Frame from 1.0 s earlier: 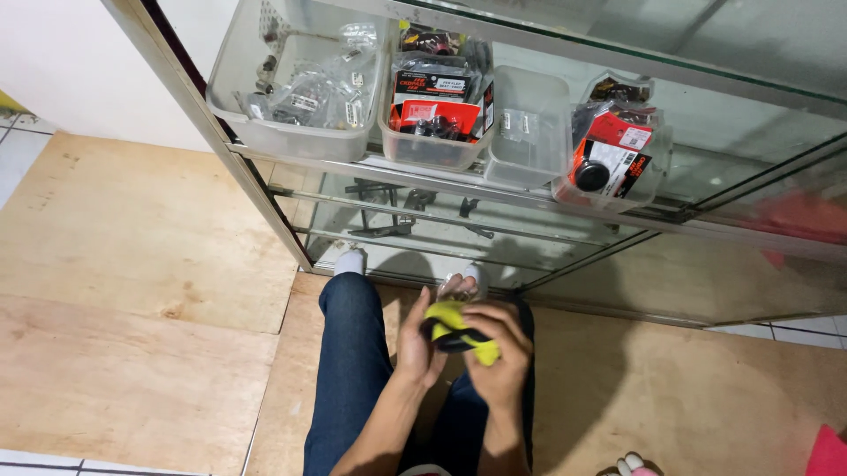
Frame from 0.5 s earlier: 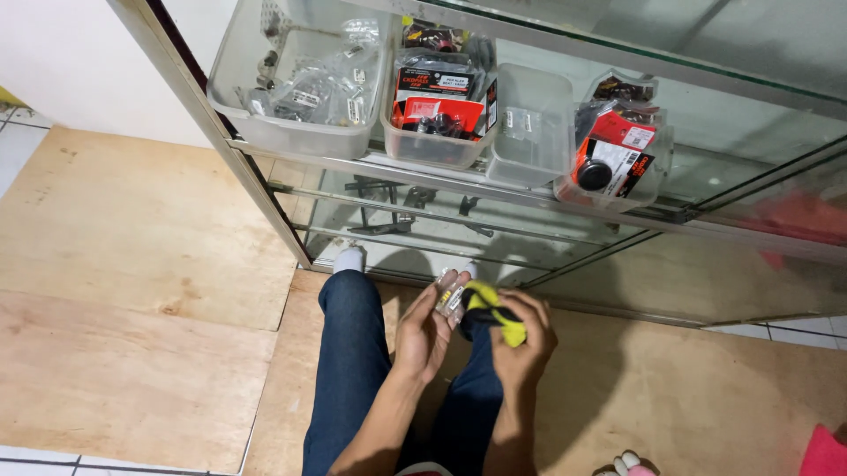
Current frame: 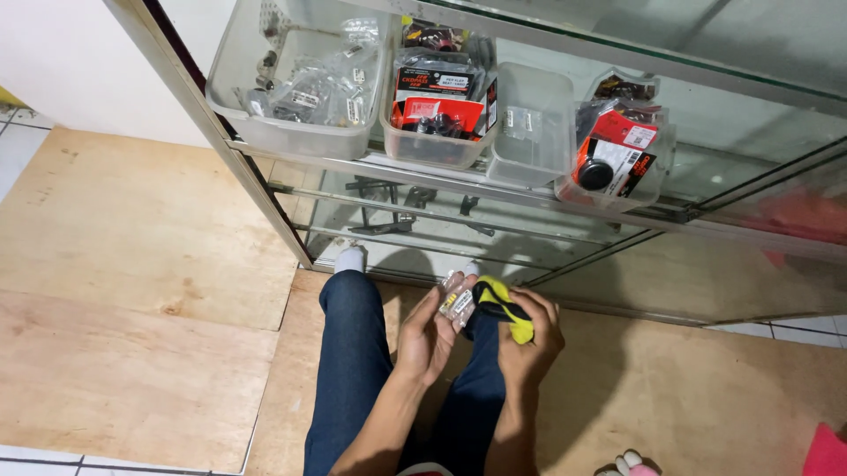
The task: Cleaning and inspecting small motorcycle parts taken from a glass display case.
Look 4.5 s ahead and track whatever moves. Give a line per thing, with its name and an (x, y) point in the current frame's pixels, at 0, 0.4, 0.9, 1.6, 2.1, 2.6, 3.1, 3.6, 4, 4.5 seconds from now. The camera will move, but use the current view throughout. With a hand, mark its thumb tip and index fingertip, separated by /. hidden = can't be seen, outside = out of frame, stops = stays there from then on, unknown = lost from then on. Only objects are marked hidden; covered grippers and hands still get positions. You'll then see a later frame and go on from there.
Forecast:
yellow and black cloth: (500, 308) (472, 313) (456, 324) (478, 313) (470, 322) (458, 325) (478, 328) (492, 318) (508, 306) (498, 305)
small clear packet of parts: (457, 301) (447, 287) (447, 286) (446, 290) (454, 286) (451, 286) (448, 292) stops
right hand: (505, 313)/(512, 293) (475, 318)/(479, 301) (466, 324)/(466, 309) (480, 318)/(486, 299) (477, 325)/(479, 310) (472, 324)/(475, 311) (492, 324)/(497, 308) (499, 324)/(509, 301) (509, 317)/(518, 293) (497, 314)/(507, 292)

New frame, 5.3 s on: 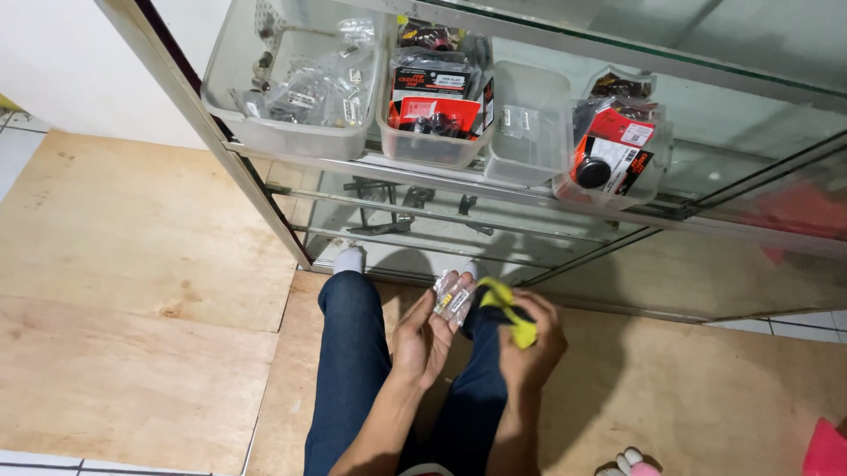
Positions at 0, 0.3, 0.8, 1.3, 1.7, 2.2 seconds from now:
yellow and black cloth: (504, 309) (463, 317) (460, 324) (471, 325) (510, 302) (497, 305)
right hand: (511, 316)/(522, 295) (468, 320)/(472, 304) (465, 325)/(478, 306) (477, 324)/(489, 303) (510, 314)/(521, 290) (496, 312)/(505, 292)

